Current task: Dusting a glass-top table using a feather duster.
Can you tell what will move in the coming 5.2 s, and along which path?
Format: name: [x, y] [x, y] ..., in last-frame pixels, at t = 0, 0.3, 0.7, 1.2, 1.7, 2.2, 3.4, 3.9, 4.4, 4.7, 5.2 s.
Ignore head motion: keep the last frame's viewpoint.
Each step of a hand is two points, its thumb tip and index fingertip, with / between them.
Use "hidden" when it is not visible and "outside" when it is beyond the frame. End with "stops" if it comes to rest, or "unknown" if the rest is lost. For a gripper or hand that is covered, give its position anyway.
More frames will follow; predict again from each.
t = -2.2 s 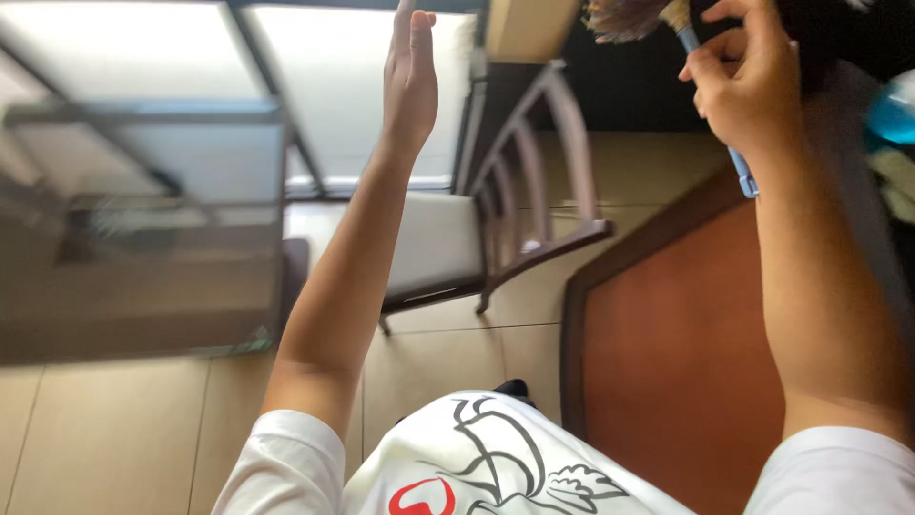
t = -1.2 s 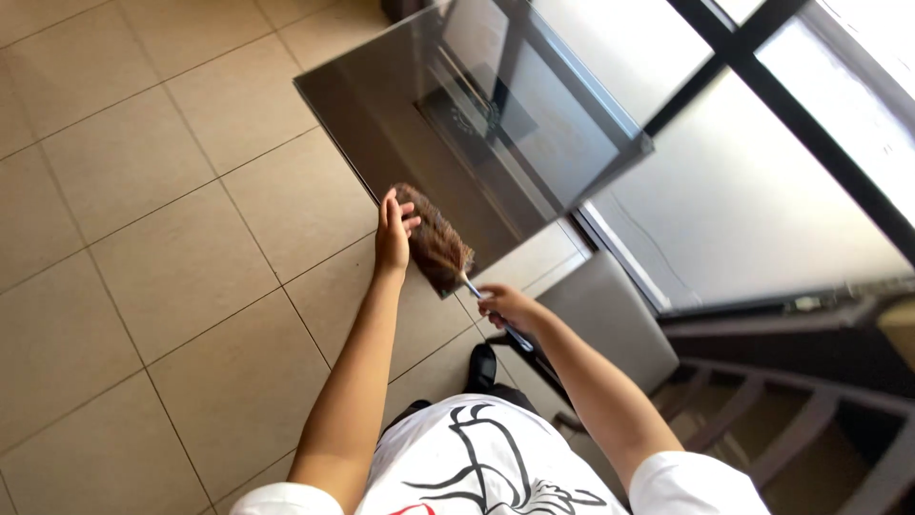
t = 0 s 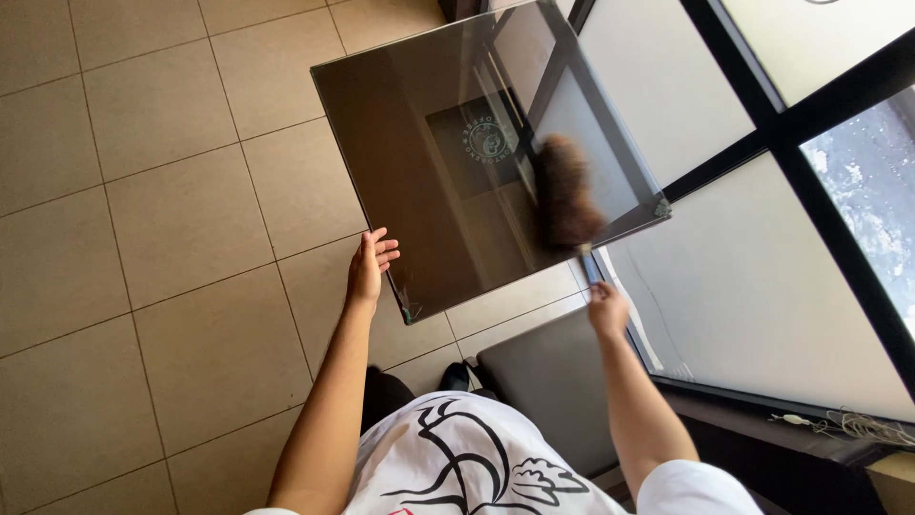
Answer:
brown feather duster with blue handle: [575, 223] [510, 227] [568, 236] [445, 227] [578, 257] [535, 203] [403, 169] [577, 152] [521, 142] [515, 134] [588, 126]
left hand: [364, 233]/[385, 229] [370, 223]/[392, 218] [355, 200]/[379, 198] [351, 179]/[377, 182] [353, 173]/[379, 178] [360, 164]/[385, 167] [363, 162]/[385, 163] [350, 167]/[372, 167] [358, 163]/[380, 164] stops
right hand: [593, 289]/[594, 286] [527, 296]/[526, 289] [574, 301]/[570, 301] [467, 300]/[469, 298] [546, 305]/[546, 308] [538, 269]/[538, 268] [461, 223]/[459, 219] [556, 212]/[553, 217] [551, 207]/[552, 216] [516, 207]/[514, 212] [573, 184]/[568, 194]

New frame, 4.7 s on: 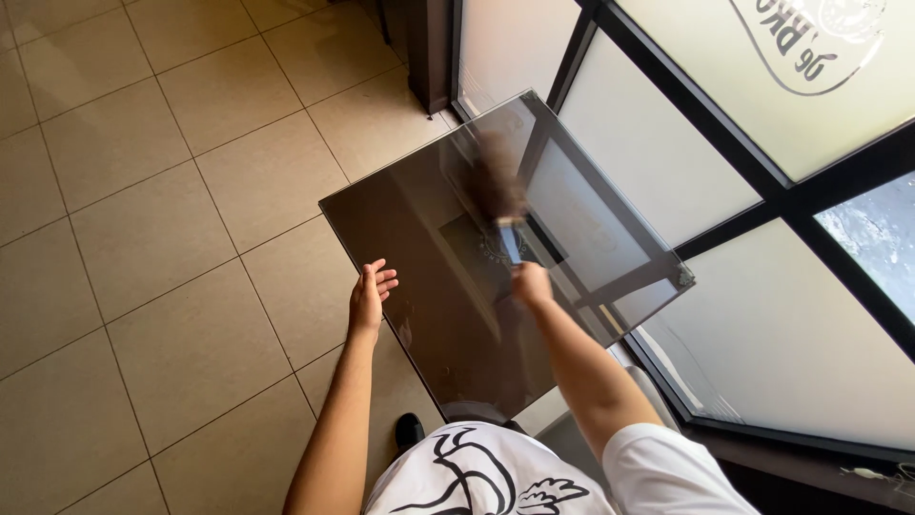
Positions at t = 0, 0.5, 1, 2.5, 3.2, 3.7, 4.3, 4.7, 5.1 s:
brown feather duster with blue handle: [502, 200] [570, 185] [464, 198] [567, 194] [586, 247] [598, 282] [573, 306] [474, 343] [572, 305]
left hand: [366, 265]/[384, 260] [361, 264]/[378, 259] [378, 258]/[391, 252] [367, 266]/[387, 259] [390, 263]/[411, 260] [405, 258]/[426, 258] [382, 276]/[406, 275] [371, 289]/[396, 286] [360, 293]/[385, 287]
right hand: [516, 269]/[515, 272] [567, 240]/[565, 249] [522, 238]/[524, 247] [564, 252]/[564, 260] [573, 309]/[570, 315] [597, 357]/[596, 359] [580, 384]/[581, 384] [542, 407]/[545, 403] [570, 386]/[570, 387]

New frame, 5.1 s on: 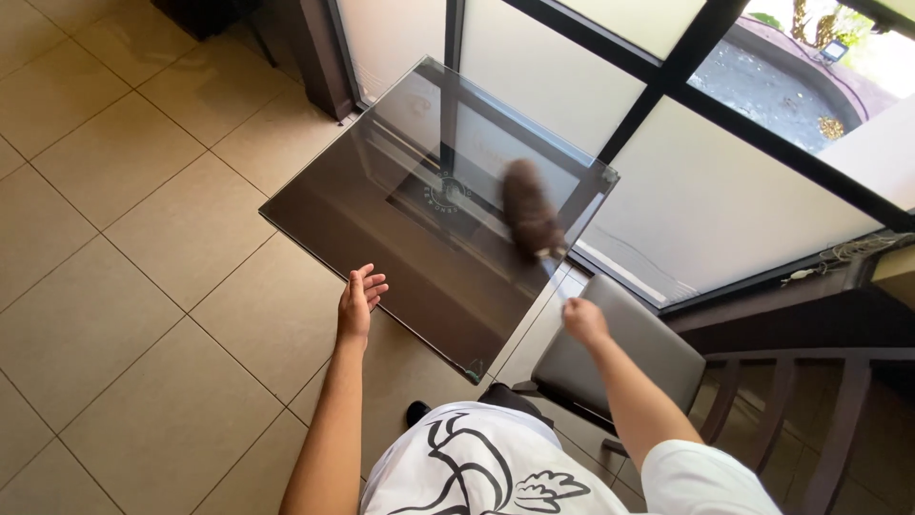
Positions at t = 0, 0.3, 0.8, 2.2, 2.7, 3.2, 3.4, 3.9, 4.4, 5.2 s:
brown feather duster with blue handle: [543, 236] [474, 322] [509, 250] [481, 275] [559, 202] [583, 198] [526, 211] [568, 208] [454, 251] [529, 217]
left hand: [354, 273]/[373, 265] [372, 268]/[389, 260] [402, 278]/[414, 268] [409, 305]/[416, 292] [399, 290]/[409, 279] [378, 269]/[392, 262] [374, 261]/[389, 254] [352, 251]/[372, 246] [340, 247]/[361, 243] [356, 242]/[375, 238]
right hand: [566, 306]/[566, 309] [561, 332]/[558, 328] [577, 296]/[575, 299] [564, 290]/[564, 293] [586, 264]/[586, 270] [592, 259]/[592, 265] [553, 275]/[554, 281] [575, 271]/[578, 277] [518, 297]/[524, 302] [561, 281]/[565, 289]

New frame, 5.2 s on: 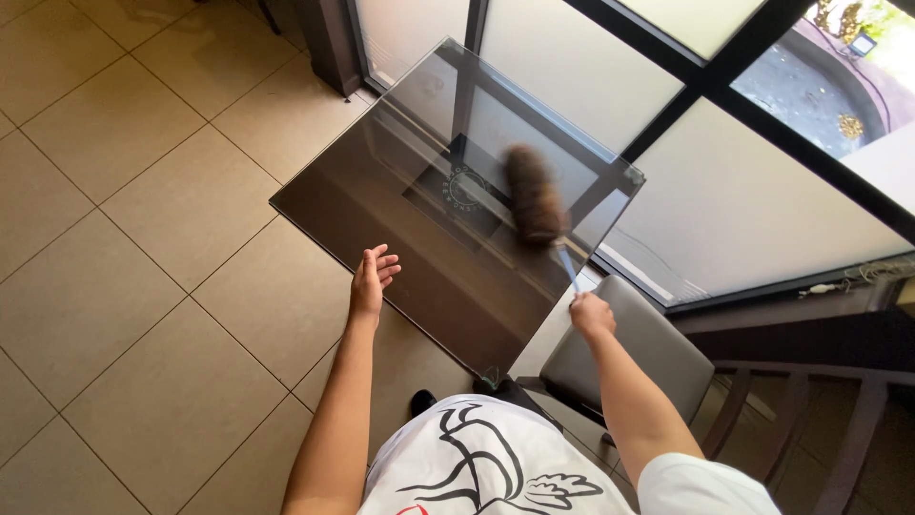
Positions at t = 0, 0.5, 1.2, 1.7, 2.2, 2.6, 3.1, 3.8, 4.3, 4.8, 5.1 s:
brown feather duster with blue handle: [546, 223] [453, 245] [439, 205] [389, 217] [472, 131] [503, 156] [478, 234] [514, 236] [486, 286] [478, 271] [575, 222]
left hand: [366, 251]/[386, 245] [379, 232]/[398, 225] [355, 243]/[369, 235] [359, 242]/[374, 234] [352, 251]/[365, 245] [363, 241]/[378, 234] [385, 226]/[401, 222] [371, 240]/[390, 235] [363, 251]/[383, 246] [369, 254]/[389, 247] [366, 261]/[384, 252]
right hand: [577, 293]/[579, 300] [534, 266]/[539, 271] [517, 223]/[522, 226] [472, 222]/[478, 228] [519, 189]/[524, 196] [552, 210]/[557, 217] [559, 254]/[561, 254] [582, 279]/[585, 284] [567, 321]/[574, 323] [551, 318]/[558, 322] [603, 285]/[606, 293]

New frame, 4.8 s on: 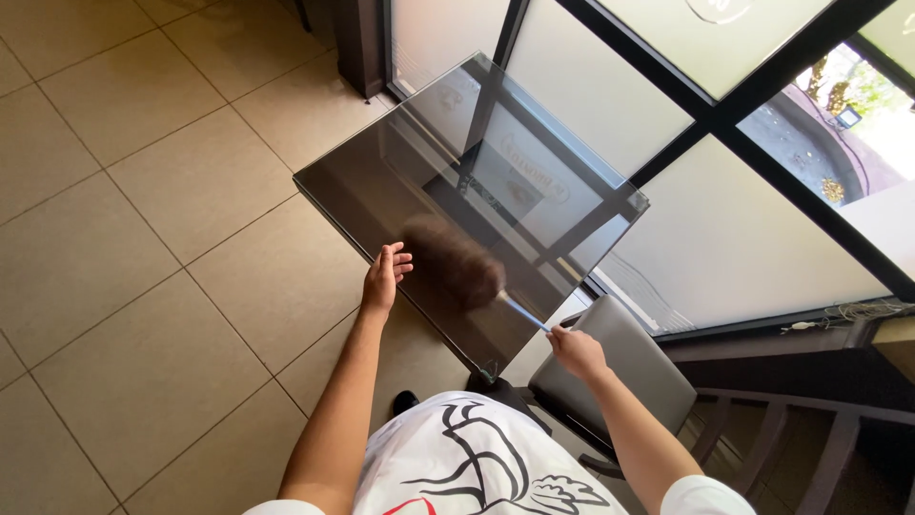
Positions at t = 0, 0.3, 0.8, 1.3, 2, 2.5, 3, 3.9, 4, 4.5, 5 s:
brown feather duster with blue handle: [483, 280] [581, 246] [507, 268] [471, 268] [462, 273] [524, 215] [590, 206] [453, 248] [435, 266] [470, 224] [551, 231]
left hand: [384, 247]/[402, 244] [380, 253]/[398, 248] [400, 266]/[413, 260] [412, 285]/[421, 276] [403, 305]/[413, 294] [383, 315]/[390, 302] [391, 305]/[400, 294] [358, 252]/[374, 249] [356, 249]/[373, 247] [327, 240]/[346, 240] [324, 238]/[344, 239]
right hand: [548, 334]/[554, 340] [601, 309]/[603, 318] [584, 306]/[586, 311] [548, 301]/[552, 305] [540, 296]/[543, 301] [551, 277]/[551, 285] [592, 267]/[590, 274] [512, 300]/[513, 303] [504, 305]/[507, 309] [494, 296]/[495, 299] [527, 285]/[526, 296]

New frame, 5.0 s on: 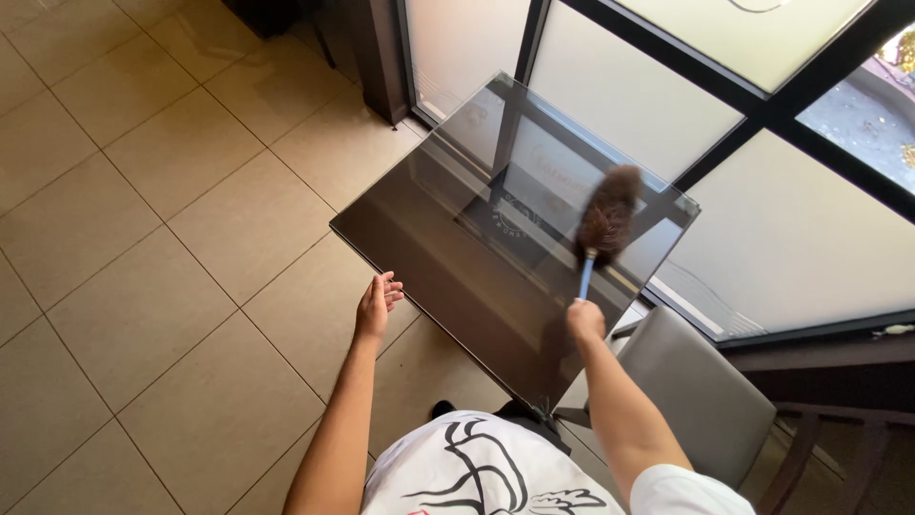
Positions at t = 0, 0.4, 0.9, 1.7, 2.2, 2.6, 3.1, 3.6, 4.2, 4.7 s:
brown feather duster with blue handle: [598, 239] [487, 257] [467, 266] [490, 253] [483, 240] [615, 187] [502, 233] [438, 259] [488, 237] [424, 256]
left hand: [375, 277]/[392, 273] [385, 274]/[403, 271] [401, 286]/[417, 280] [421, 285]/[432, 276] [425, 285]/[435, 277] [404, 291]/[415, 283] [397, 285]/[412, 279] [390, 284]/[407, 280] [448, 303]/[455, 307] [448, 312]/[452, 311]
right hand: [578, 297]/[577, 308] [552, 306]/[556, 312] [535, 309]/[540, 316] [570, 274]/[575, 279] [548, 284]/[551, 291] [614, 246]/[615, 255] [569, 277]/[568, 278] [507, 295]/[513, 301] [518, 300]/[518, 313] [504, 302]/[505, 308]

